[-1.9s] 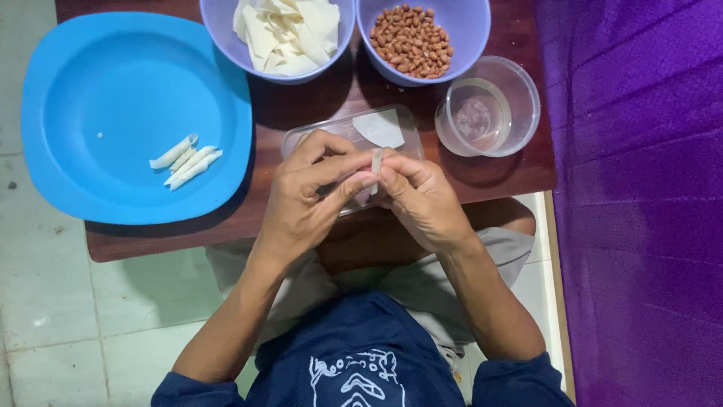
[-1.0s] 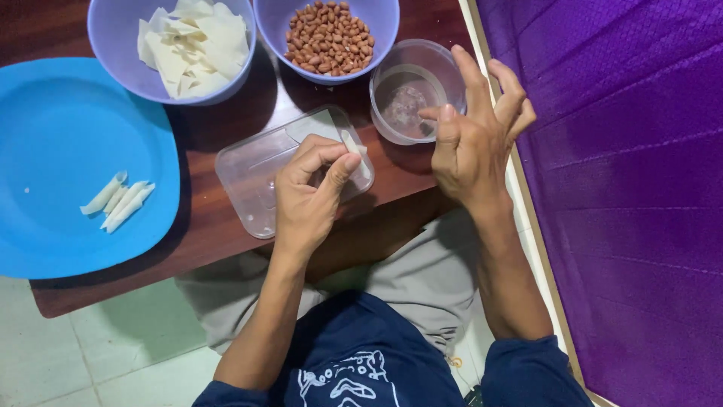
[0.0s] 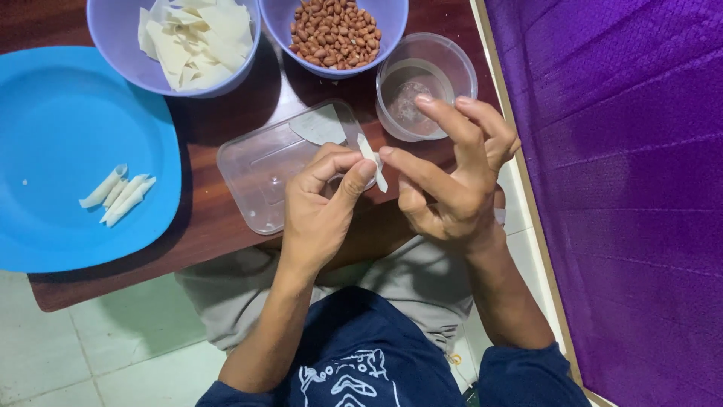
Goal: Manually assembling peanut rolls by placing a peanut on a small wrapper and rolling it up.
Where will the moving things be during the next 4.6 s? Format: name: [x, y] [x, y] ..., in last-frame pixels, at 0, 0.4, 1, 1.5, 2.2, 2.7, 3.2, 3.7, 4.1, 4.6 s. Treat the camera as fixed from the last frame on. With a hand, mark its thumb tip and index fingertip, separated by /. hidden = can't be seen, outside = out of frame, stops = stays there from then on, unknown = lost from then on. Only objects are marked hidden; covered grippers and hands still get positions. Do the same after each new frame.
white rolled wrapper: [372, 163] [364, 163] [370, 165] [357, 164] [349, 162] [308, 170] [83, 168] [115, 180] stops
left hand: [372, 170]/[379, 171] [368, 165]/[373, 165] [376, 169]/[380, 170] [366, 171]/[363, 163] [364, 171]/[359, 164] [308, 182]/[301, 177] [50, 198]/[35, 187] [60, 190]/[62, 185] [6, 189]/[6, 176] [276, 192]/[282, 175]
right hand: [397, 175]/[378, 151] [408, 174]/[404, 159] [407, 178]/[391, 150] [393, 195]/[397, 152] [389, 202]/[386, 173] [355, 186]/[363, 134] [105, 216]/[23, 184] [105, 220]/[32, 186] [170, 207]/[107, 171] [346, 151]/[338, 141]

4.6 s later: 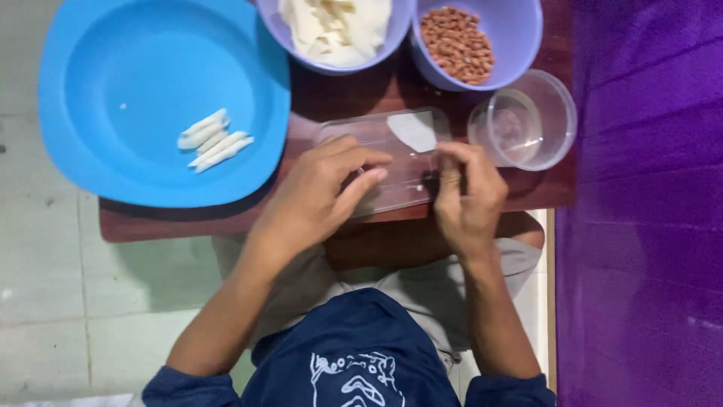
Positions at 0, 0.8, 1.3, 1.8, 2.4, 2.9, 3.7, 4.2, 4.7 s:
white pastry wrapper: [413, 130] [386, 149] [386, 161] [421, 160] [421, 160] [421, 160] [400, 166] [387, 170] [396, 165]
peanut: hidden hidden hidden hidden hidden hidden [428, 174] [405, 186] hidden
left hand: [379, 176]/[387, 162] [364, 146]/[374, 125] [390, 167]/[379, 148] [419, 129]/[439, 103] [435, 92]/[459, 30] [434, 98]/[457, 42] [388, 179]/[394, 172] [389, 191]/[384, 193] [385, 189]/[380, 190]
right hand: [441, 158]/[440, 147] [413, 166]/[426, 168] [420, 168]/[426, 172] [479, 126]/[471, 114] [440, 76]/[436, 55] [452, 90]/[449, 84] [439, 184]/[426, 182] [408, 183]/[402, 179] [390, 185]/[394, 181]

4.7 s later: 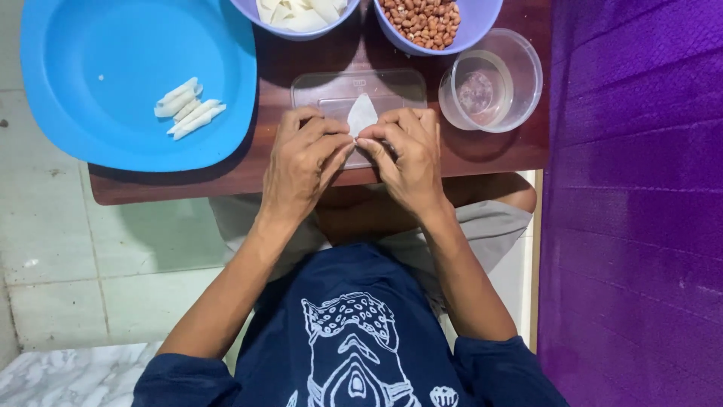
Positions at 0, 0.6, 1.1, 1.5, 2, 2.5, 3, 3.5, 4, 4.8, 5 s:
left hand: [353, 143]/[349, 144] [352, 138]/[345, 140] [350, 137]/[344, 137] [353, 134]/[348, 138] [356, 135]/[353, 133] [356, 135]/[349, 139] [356, 130]/[351, 136] [357, 131]/[354, 134] stops

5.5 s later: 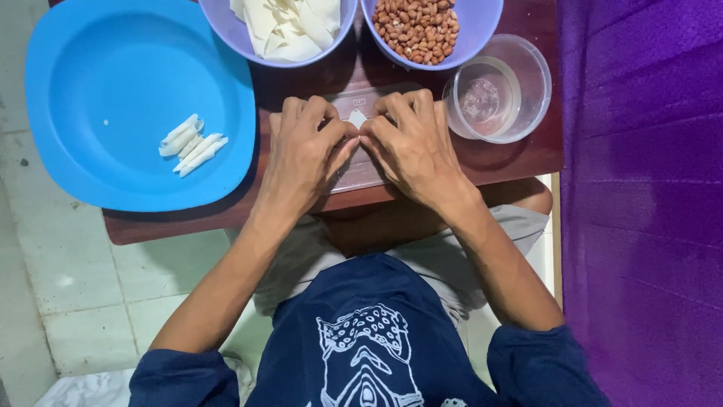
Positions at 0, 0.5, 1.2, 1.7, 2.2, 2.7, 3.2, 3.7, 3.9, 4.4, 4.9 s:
white pastry wrapper: [357, 120] [354, 121] [352, 131] [353, 131] [353, 133] [350, 136] [362, 151] [353, 156] [359, 164] [393, 174] [422, 162]
left hand: [358, 138]/[353, 140] [354, 137]/[347, 137] [352, 142]/[344, 145] [352, 142]/[343, 144] [352, 142]/[346, 140] [341, 130]/[342, 130] [356, 155]/[364, 133] [353, 153]/[352, 147] [361, 158]/[360, 162] [395, 166]/[398, 172] [424, 156]/[422, 164]
right hand: [364, 132]/[367, 132] [360, 130]/[360, 129] [356, 143]/[356, 139] [354, 140]/[357, 140] [354, 137]/[357, 139] [355, 131]/[360, 132] [366, 141]/[361, 156] [363, 151]/[354, 154] [376, 154]/[368, 147] [404, 163]/[402, 168] [524, 118]/[493, 122]

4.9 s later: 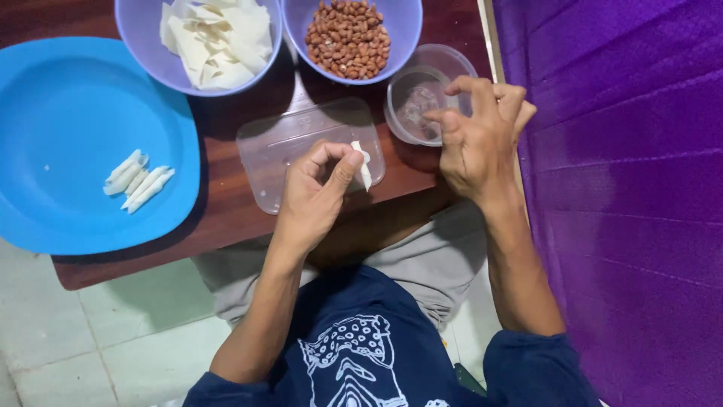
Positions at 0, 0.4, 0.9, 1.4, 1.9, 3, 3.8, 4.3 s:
white pastry wrapper: [363, 164] [366, 165] [374, 175] [377, 179] [375, 180] [329, 160] [325, 162] [148, 160]
left hand: [363, 159]/[364, 166] [362, 158]/[367, 164] [377, 163]/[382, 170] [375, 168]/[380, 178] [373, 168]/[376, 174] [331, 174]/[314, 154] [333, 184]/[319, 155] outside
right hand: [448, 110]/[428, 117] [436, 129]/[430, 117] [386, 158]/[379, 166] [387, 162]/[384, 172] [389, 164]/[391, 163] [331, 178]/[344, 131] [325, 173]/[334, 112] [122, 184]/[63, 139]

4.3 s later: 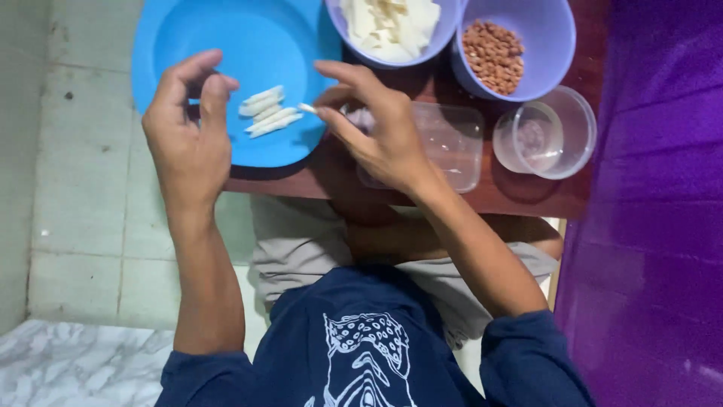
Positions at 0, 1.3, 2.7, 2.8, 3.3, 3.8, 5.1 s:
white pastry wrapper: [308, 109] hidden [267, 94] stops
white pastry wrapper: hidden hidden [450, 143] [450, 144] [456, 148] [447, 152] [451, 160]
left hand: [221, 78]/[217, 58] [312, 59]/[320, 13] [456, 120]/[438, 150] [458, 120]/[444, 146] [448, 134]/[465, 125] [439, 138]/[459, 126] [459, 151]/[455, 129]
right hand: [320, 117]/[319, 63] [400, 59]/[409, 62] [465, 143]/[478, 110] [464, 143]/[477, 112] [450, 161]/[485, 109] [449, 169]/[474, 119] [452, 160]/[483, 115]

